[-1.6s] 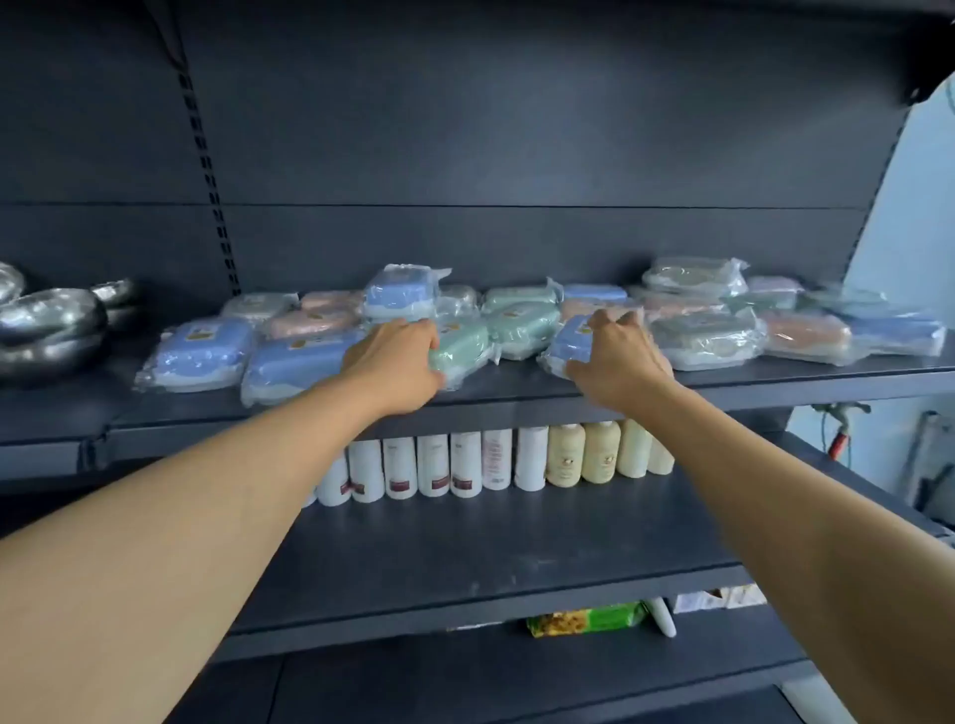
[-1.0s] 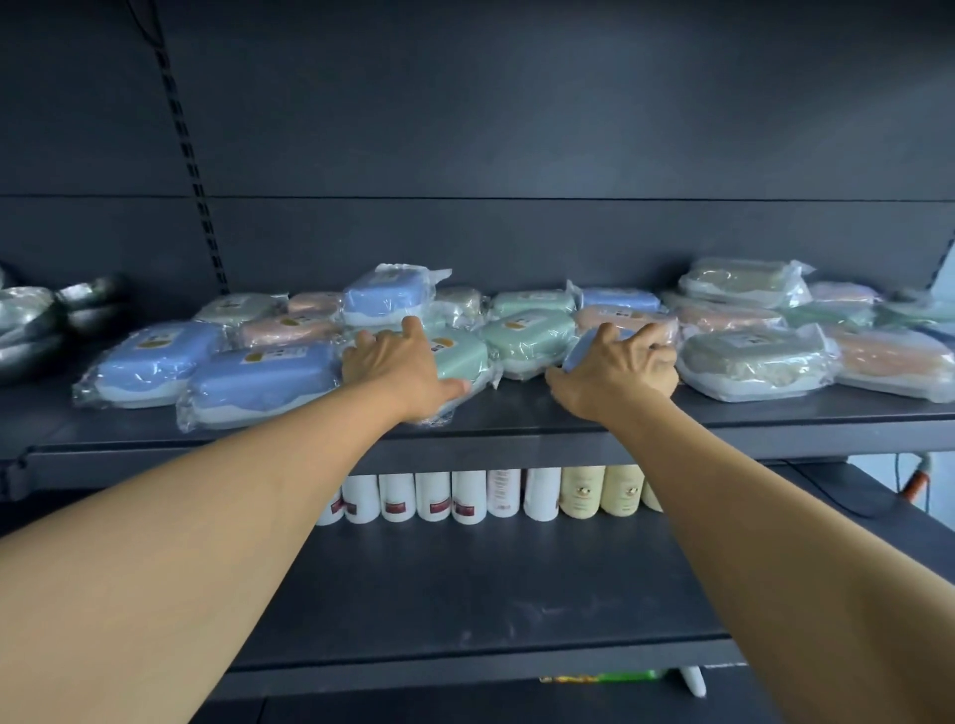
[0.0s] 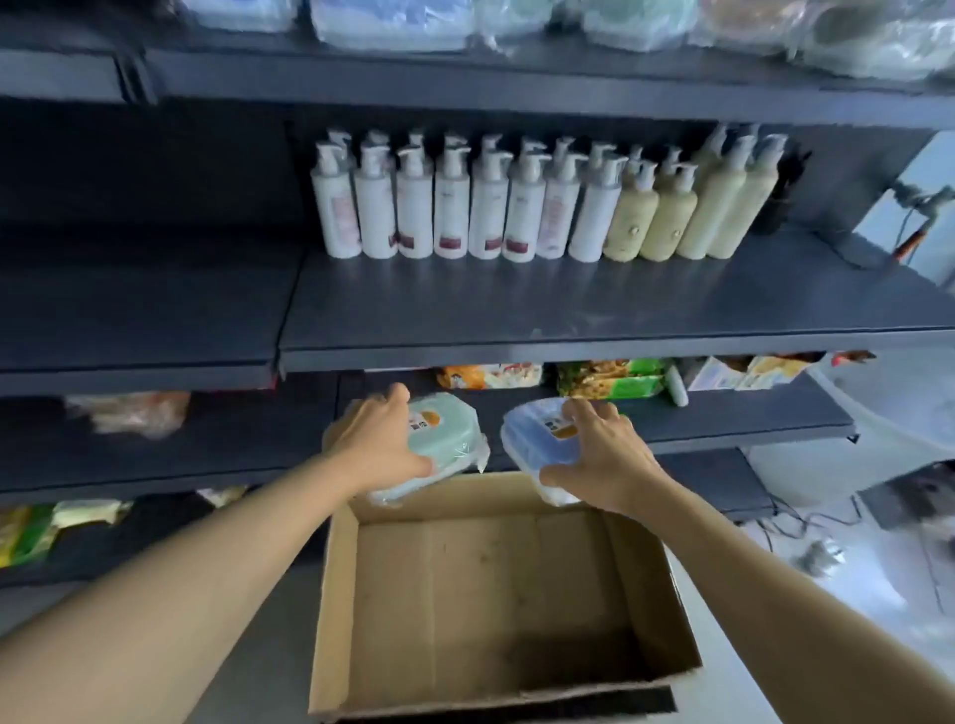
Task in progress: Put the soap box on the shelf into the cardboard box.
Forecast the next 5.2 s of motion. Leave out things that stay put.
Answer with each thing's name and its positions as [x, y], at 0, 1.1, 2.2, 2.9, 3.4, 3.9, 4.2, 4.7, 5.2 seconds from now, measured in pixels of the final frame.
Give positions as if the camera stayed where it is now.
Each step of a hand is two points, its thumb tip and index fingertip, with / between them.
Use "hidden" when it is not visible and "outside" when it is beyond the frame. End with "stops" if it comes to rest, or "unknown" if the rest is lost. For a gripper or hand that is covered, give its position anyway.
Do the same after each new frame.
green wrapped soap box: [428, 439] [396, 554] [386, 563] stops
blue wrapped soap box: [543, 440] [452, 545] [453, 556] stops
blue wrapped soap box: [392, 18] [392, 18] [392, 18] [392, 18] [406, 8] [416, 15] [382, 61] [351, 469] [398, 614]
green wrapped soap box: [639, 18] [639, 18] [639, 18] [639, 18] [641, 2] [687, 10] [678, 7] [505, 407] [480, 567]
left hand: [438, 466]/[407, 404] [411, 571]/[379, 551] [365, 430]/[356, 392] [419, 17]/outside [457, 41]/outside [452, 54]/outside [430, 112]/[361, 26] [384, 483]/[332, 437] [416, 606]/[365, 601]
right hand: [535, 470]/[560, 411] [471, 566]/[452, 517] [490, 437]/[490, 393] [597, 24]/outside outside [627, 56]/outside [629, 52]/outside [514, 446]/[536, 366] [491, 606]/[482, 544]

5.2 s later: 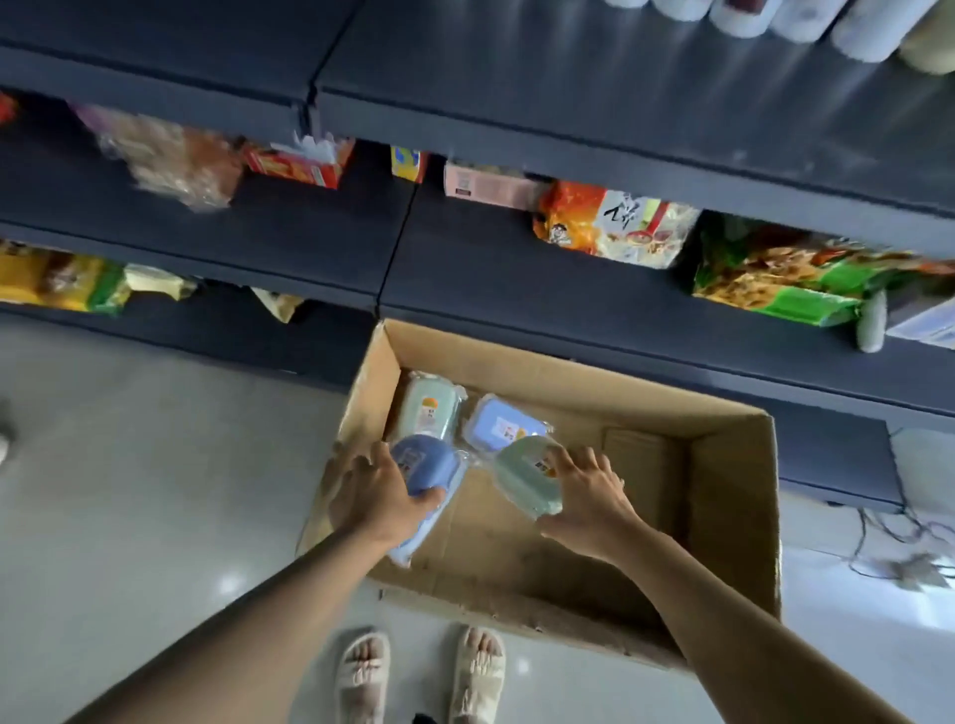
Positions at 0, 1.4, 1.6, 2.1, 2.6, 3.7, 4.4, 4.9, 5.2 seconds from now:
blue wrapped soap box: [419, 485] [400, 500] stops
green wrapped soap box: [533, 473] [502, 489] stops
blue wrapped soap box: outside outside outside outside hidden hidden [500, 535] [484, 552] [484, 546]
blue wrapped soap box: hidden hidden hidden hidden hidden hidden [643, 450] [584, 468] [572, 447]
left hand: [441, 485]/[385, 458] [303, 241]/[285, 154] outside unknown
right hand: [532, 518]/[540, 442] [582, 265]/[602, 138] outside unknown

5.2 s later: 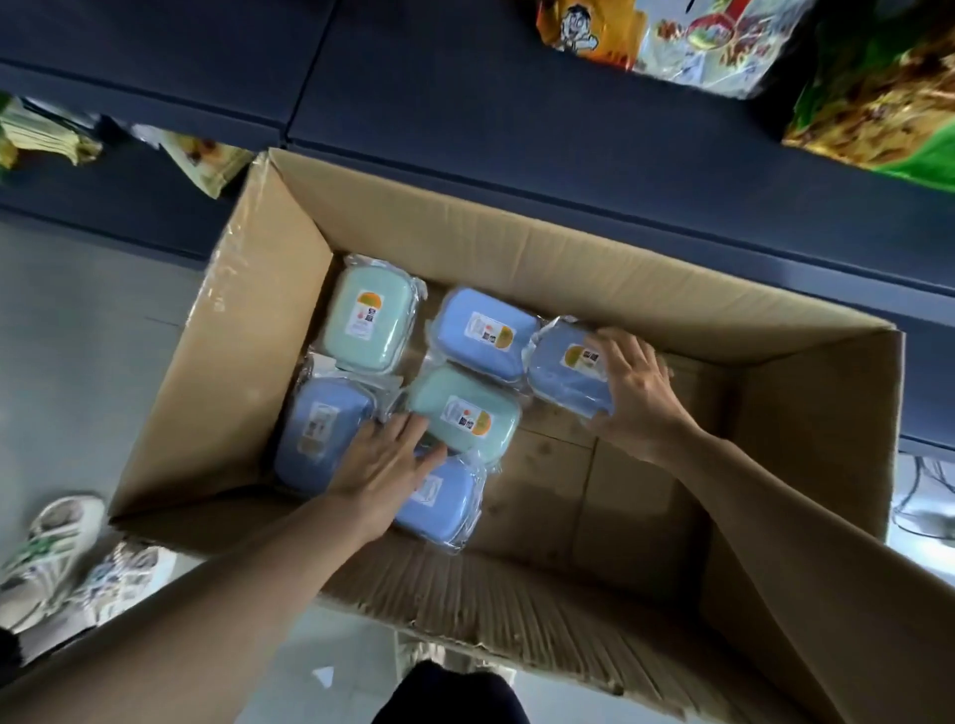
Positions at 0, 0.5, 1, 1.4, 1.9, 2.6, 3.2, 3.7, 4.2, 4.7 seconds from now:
blue wrapped soap box: [571, 367] [590, 375] stops
pink wrapped soap box: hidden hidden hidden hidden hidden hidden hidden hidden [673, 473] [602, 469]
grey wrapped soap box: hidden hidden hidden hidden hidden hidden hidden hidden outside [716, 389]
left hand: [384, 487]/[438, 434] [432, 417]/[454, 362] unknown
right hand: [587, 416]/[588, 334] [630, 403]/[629, 325] unknown

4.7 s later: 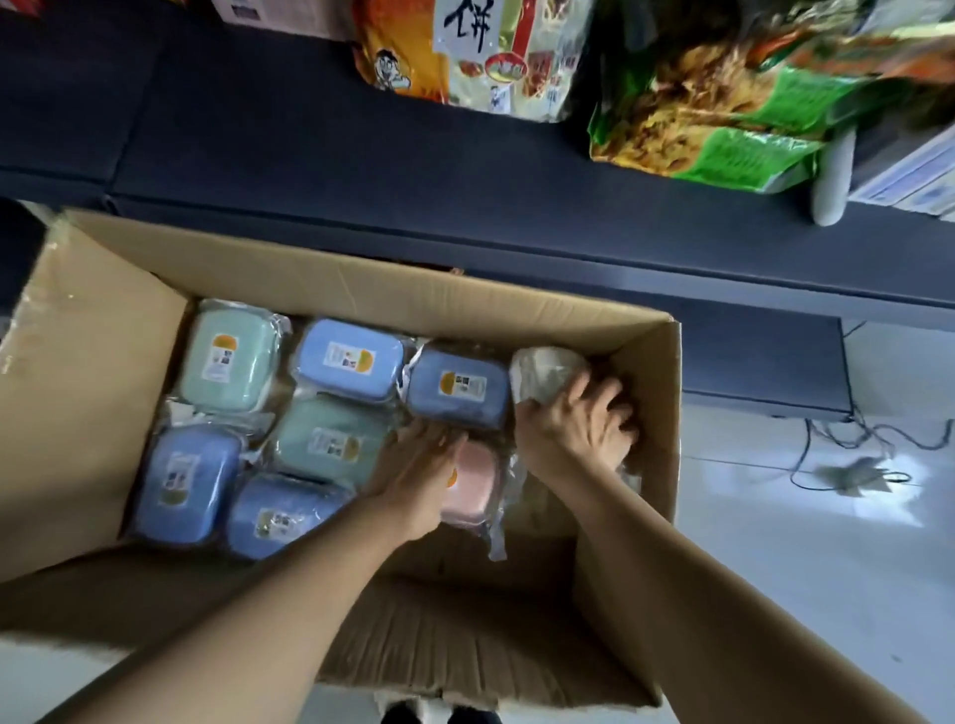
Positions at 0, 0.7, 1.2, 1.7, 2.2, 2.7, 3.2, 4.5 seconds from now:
pink wrapped soap box: [458, 479] [441, 496] stops
grey wrapped soap box: [549, 391] [555, 420] stops
left hand: [434, 485]/[463, 417] [385, 430]/[411, 348] unknown
right hand: [531, 393]/[582, 371] [588, 393]/[624, 340] unknown

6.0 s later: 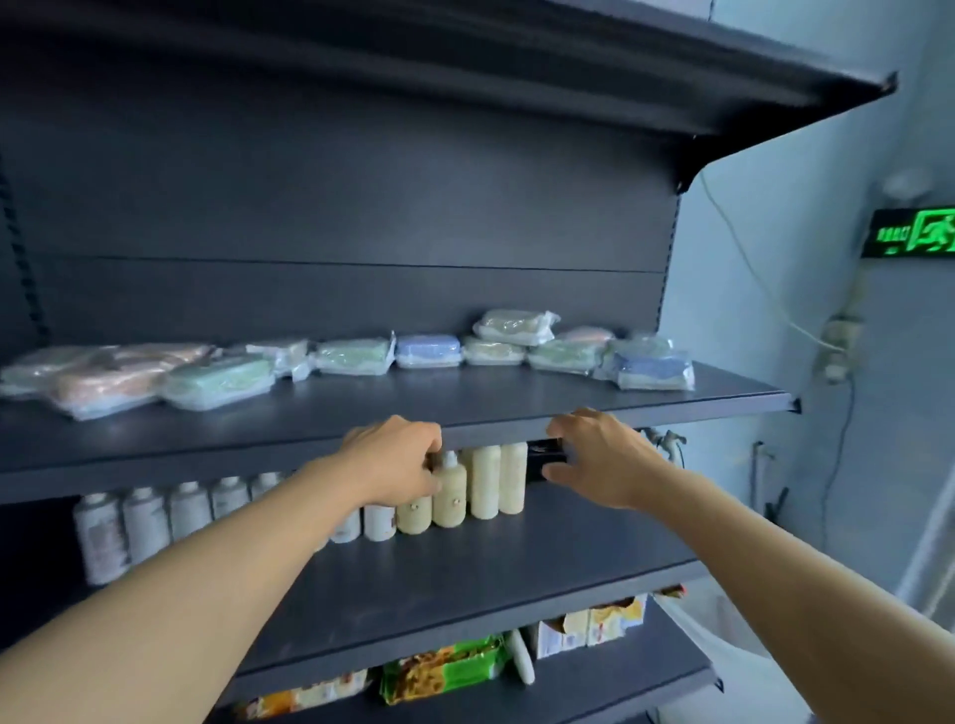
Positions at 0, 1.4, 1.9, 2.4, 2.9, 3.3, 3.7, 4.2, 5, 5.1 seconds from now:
green wrapped soap box: [566, 355] [586, 361] [529, 380] [365, 484] outside outside outside outside stops
blue wrapped soap box: [654, 370] [651, 371] [606, 375] [475, 464] outside outside outside stops
left hand: [438, 476]/[441, 450] [589, 382]/[573, 347] [547, 395]/[508, 354] [393, 508]/[352, 444] outside outside outside outside/[310, 705] [446, 411]/[449, 386] [466, 387]/[466, 362]
right hand: [540, 462]/[545, 428] [658, 392]/[641, 347] [613, 400]/[597, 350] [482, 508]/[476, 428] outside/[403, 684] outside outside outside/[393, 674] [517, 397]/[517, 363] [539, 379]/[540, 346]

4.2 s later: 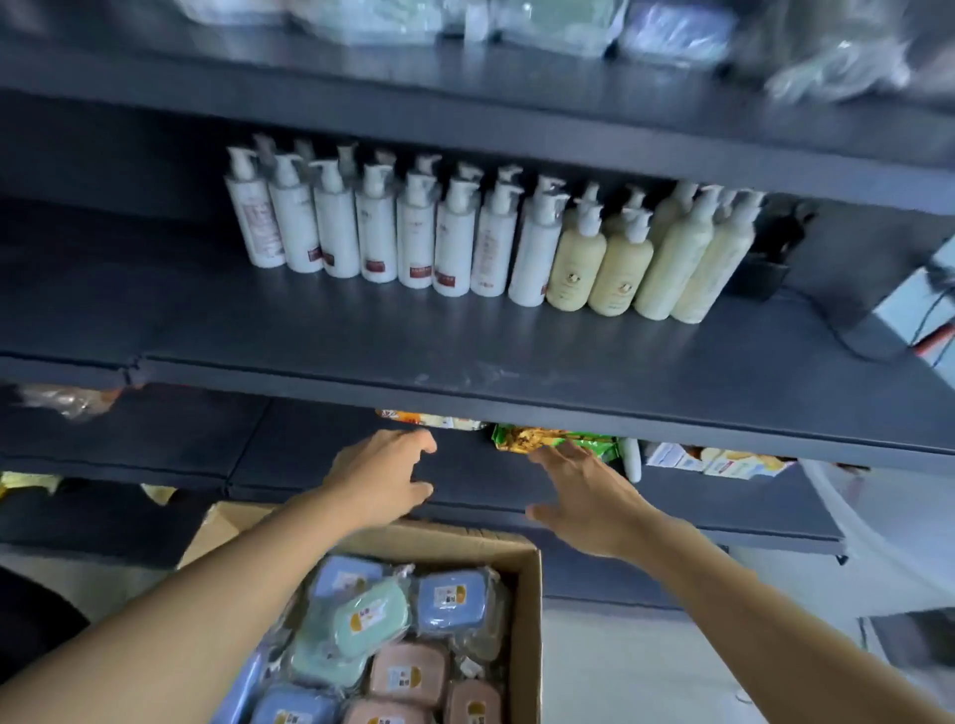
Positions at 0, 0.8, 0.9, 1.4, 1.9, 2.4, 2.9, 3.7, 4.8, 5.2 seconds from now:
grey wrapped soap box: [828, 45] [828, 45] [828, 45] [845, 21] [806, 36] [728, 68] [639, 61] [375, 481] [374, 677] [374, 677]
green wrapped soap box: outside outside outside outside outside [895, 88] [847, 74] [500, 510] [467, 679] [467, 679]
left hand: [434, 476]/[438, 438] [765, 80]/[781, 31] [811, 47]/outside [921, 23]/outside [860, 36]/outside [793, 68]/[733, 17] [688, 74]/outside [374, 527]/[370, 431] [377, 642]/[392, 582] [423, 473]/[443, 420]
right hand: [524, 498]/[527, 442] [948, 76]/outside outside outside outside [896, 114]/[904, 34] [837, 122]/outside [480, 567]/[506, 457] [471, 644]/[484, 575] [527, 500]/[543, 439]

